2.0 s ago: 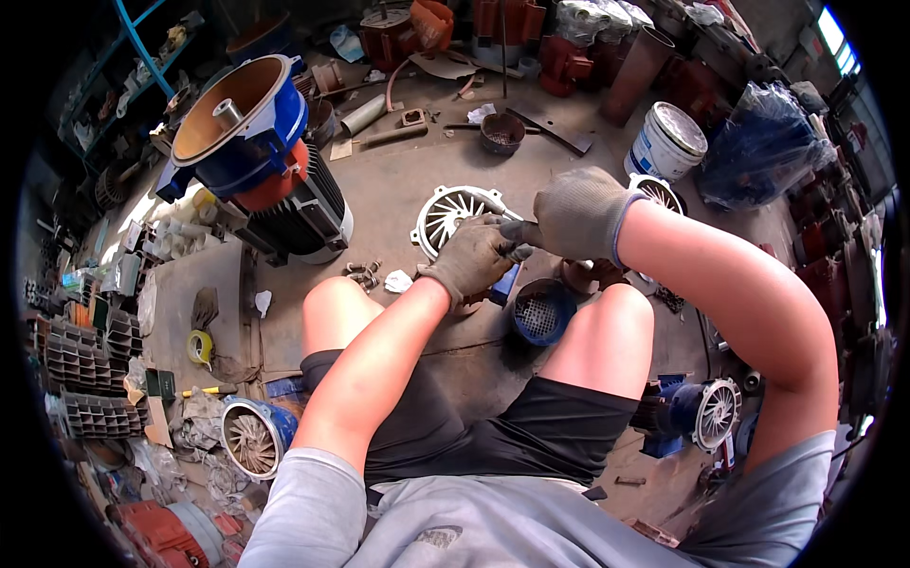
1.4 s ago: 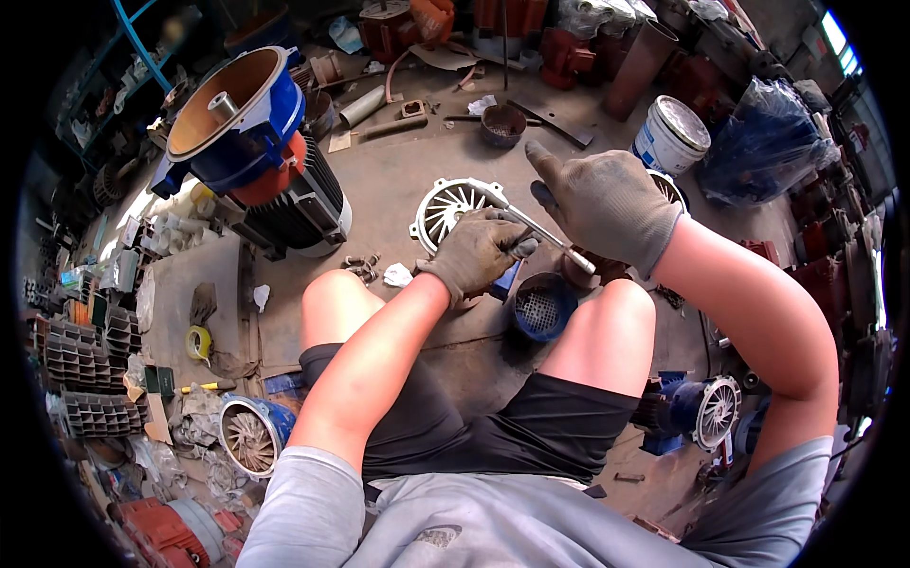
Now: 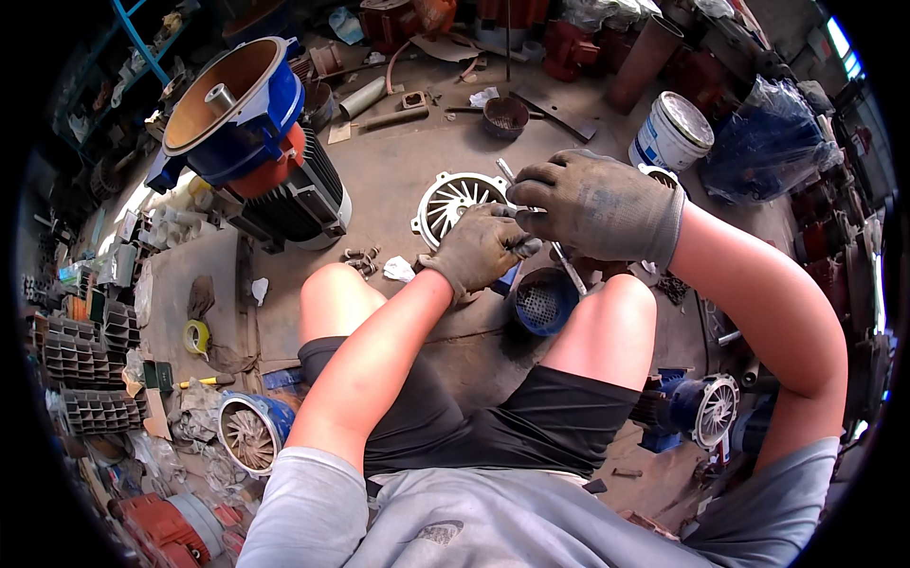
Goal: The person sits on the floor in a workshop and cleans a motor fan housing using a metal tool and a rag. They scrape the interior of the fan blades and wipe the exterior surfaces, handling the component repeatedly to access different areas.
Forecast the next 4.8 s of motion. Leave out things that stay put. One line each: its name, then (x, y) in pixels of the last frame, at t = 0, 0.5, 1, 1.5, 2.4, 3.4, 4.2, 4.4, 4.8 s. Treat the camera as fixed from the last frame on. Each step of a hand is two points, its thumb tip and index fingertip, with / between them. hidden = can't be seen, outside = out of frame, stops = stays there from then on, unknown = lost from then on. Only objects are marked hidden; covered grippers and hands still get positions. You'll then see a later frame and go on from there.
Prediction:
T-handle metal socket wrench: (542, 231) (538, 223) (553, 275) (541, 268) (528, 256) (515, 209) (523, 187) (528, 176) (557, 176)
rusty motor with white fan housing: (459, 210) (459, 210) (459, 210) (470, 220) (471, 216) (462, 210) (473, 215) (478, 210) (472, 206)
left hand: (534, 248)/(528, 236) (538, 246)/(533, 238) (527, 248)/(527, 235) (440, 273)/(463, 202) (450, 257)/(456, 187) (430, 253)/(457, 164) (461, 262)/(437, 181) (465, 256)/(446, 178) (467, 247)/(455, 173)
right hand: (550, 242)/(523, 222) (524, 205)/(508, 171) (520, 240)/(539, 214) (545, 246)/(536, 221) (534, 238)/(539, 223) (523, 193)/(543, 201) (539, 169)/(552, 176) (542, 162)/(557, 171) (572, 168)/(577, 157)

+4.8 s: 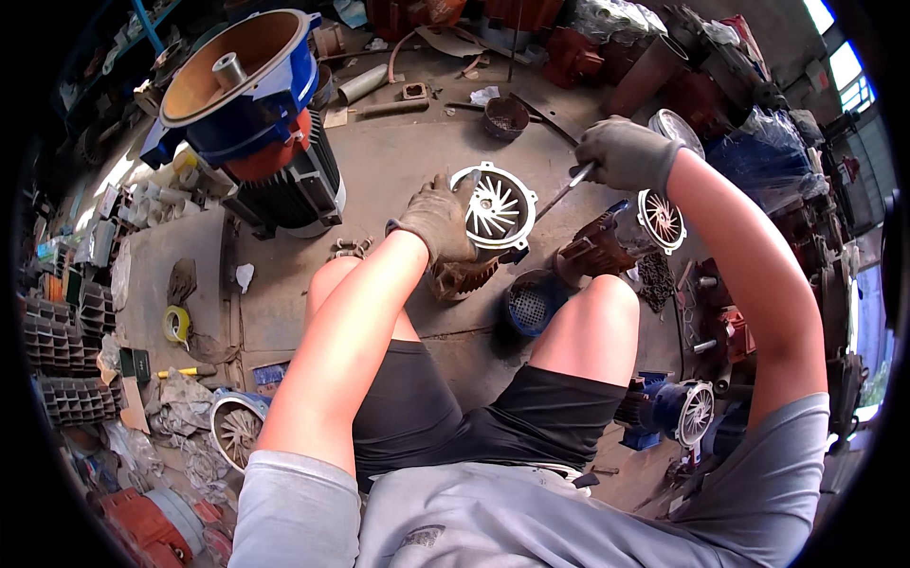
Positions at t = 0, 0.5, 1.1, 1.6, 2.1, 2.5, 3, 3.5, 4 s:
T-handle metal socket wrench: (569, 186) (554, 301) (564, 293) (548, 273) (478, 260) (556, 264) (559, 277) (517, 255) (532, 248)
rusty motor with white fan housing: (489, 210) (481, 213) (480, 217) (471, 216) (472, 218) (482, 213) stops
left hand: (473, 248)/(463, 172) (472, 250)/(462, 172) (475, 251)/(468, 173) (467, 253)/(466, 175) (461, 267)/(458, 184) (485, 284)/(437, 196) (436, 249)/(471, 183) (438, 246)/(454, 176) (439, 242)/(450, 176)
right hand: (585, 180)/(588, 169) (558, 265)/(553, 256) (555, 262)/(546, 253) (519, 236)/(515, 229) (512, 252)/(514, 245) (523, 232)/(524, 222) (537, 243)/(547, 236) (540, 224)/(545, 220) (545, 219)/(546, 214)

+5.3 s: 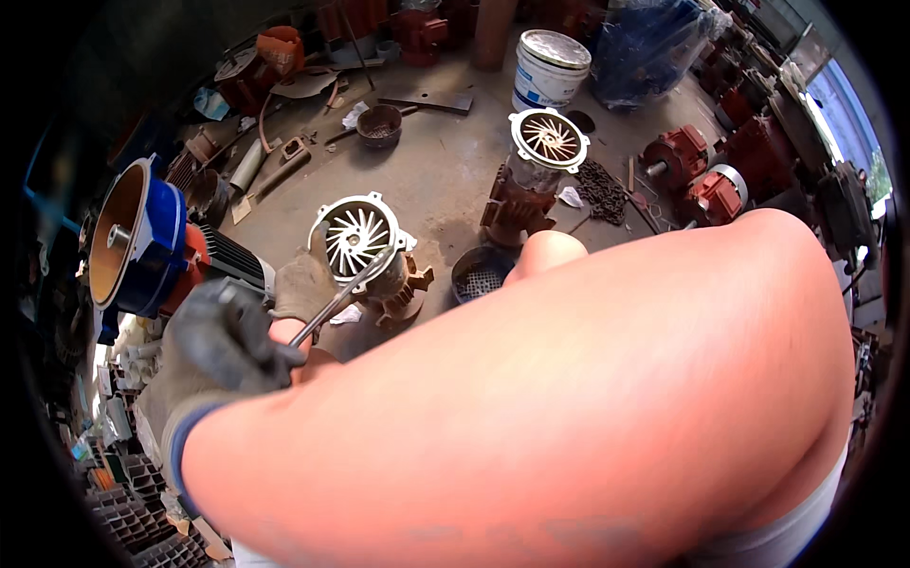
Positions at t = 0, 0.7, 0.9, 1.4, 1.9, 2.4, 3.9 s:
T-handle metal socket wrench: (338, 300) (448, 378) (455, 343) (417, 301) (428, 277) (467, 263) (572, 253)
rusty motor with white fan housing: (361, 244) (377, 243) (389, 232) (396, 232) (412, 222) (420, 208) (378, 244)
left hand: (358, 279)/(324, 226) (363, 303)/(307, 256) (350, 305)/(319, 241) (349, 294)/(350, 225) (358, 289)/(353, 218) (361, 297)/(357, 222) (364, 279)/(343, 220)
right hand: (331, 243)/(344, 229) (450, 331)/(457, 322) (447, 297)/(447, 289) (409, 264)/(401, 263) (402, 245)/(400, 246) (425, 235)/(428, 223) (647, 249)/(647, 252)

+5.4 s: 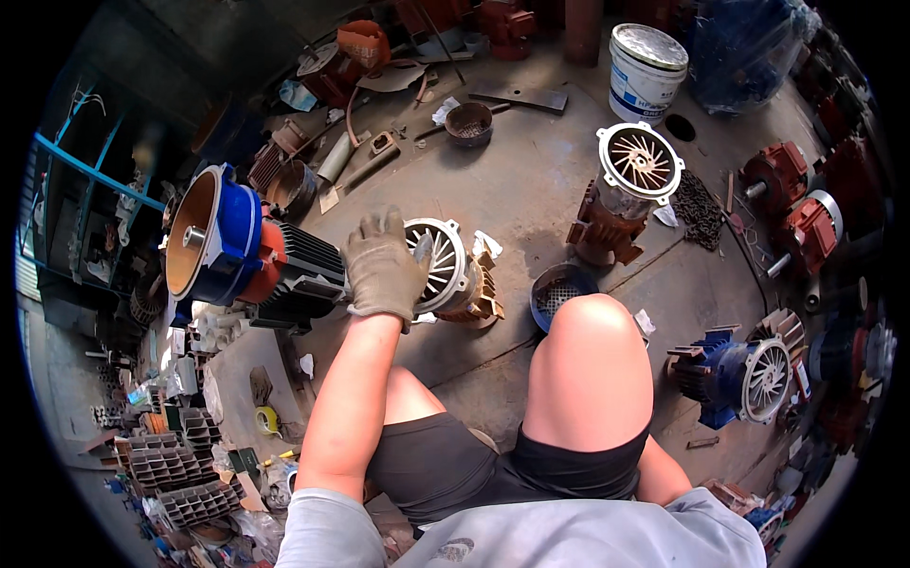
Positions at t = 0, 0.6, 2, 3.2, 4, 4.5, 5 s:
rusty motor with white fan housing: (437, 268) (439, 249) (425, 287) stops
blue perforated bowl: (560, 294) (560, 294) (483, 397) (448, 495) (453, 483) stops
left hand: (426, 242)/(395, 219) (443, 237)/(392, 219) outside outside outside (424, 526)/(403, 524) (465, 508)/(468, 504)
right hand: (607, 396)/(599, 406) (612, 376)/(611, 385) (527, 375)/(528, 369) (481, 469)/(497, 449) (462, 456)/(459, 450) (464, 457)/(467, 447) (477, 504)/(468, 502)

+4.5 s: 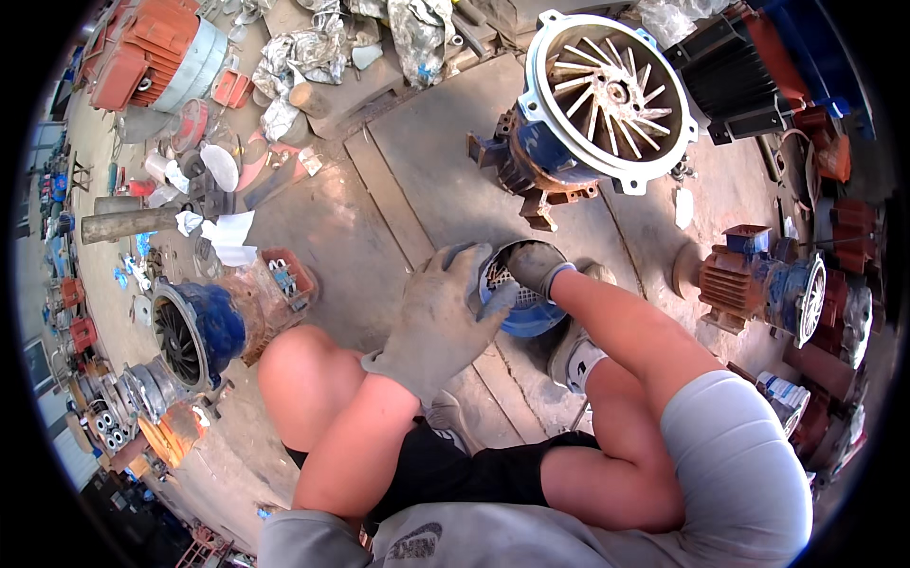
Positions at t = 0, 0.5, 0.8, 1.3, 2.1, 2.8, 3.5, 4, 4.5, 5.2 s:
small metal bolts: hidden (508, 314) (509, 300) hidden hidden hidden hidden hidden hidden (569, 305)
left hand: (504, 295)/(483, 245) (516, 332)/(498, 319) (504, 302)/(497, 301) (497, 265)/(487, 273) (470, 260)/(475, 260) (479, 252)/(475, 269) (487, 271)/(482, 274) (490, 269)/(486, 274) (477, 263)/(476, 260) (480, 161)/(462, 118)
right hand: (513, 266)/(519, 263) (515, 341)/(510, 324) (514, 309)/(520, 298) (525, 270)/(530, 257) (529, 285)/(532, 282) (513, 266)/(514, 259) (519, 280)/(522, 265) (514, 278)/(502, 266) (516, 267)/(516, 259) (570, 304)/(558, 308)

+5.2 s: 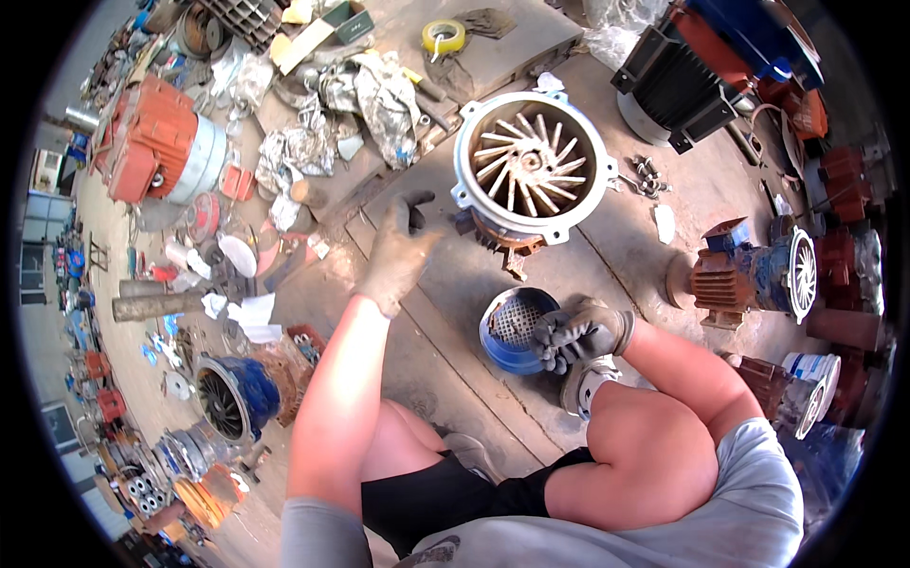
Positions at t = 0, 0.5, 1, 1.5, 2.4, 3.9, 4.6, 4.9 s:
small metal bolts: (552, 341) (576, 305) (564, 250) (553, 253) hidden hidden hidden hidden
left hand: (449, 233)/(430, 199) (429, 212)/(434, 181) (426, 222)/(436, 197) (439, 236)/(423, 209) (454, 228)/(439, 203) (457, 231)/(441, 204) (408, 218)/(412, 198) (425, 216)/(423, 190)
right hand: (551, 340)/(542, 345) (576, 307)/(565, 297) (564, 263)/(558, 252) (560, 257)/(556, 250) (551, 243)/(559, 227) (541, 248)/(561, 234) stops

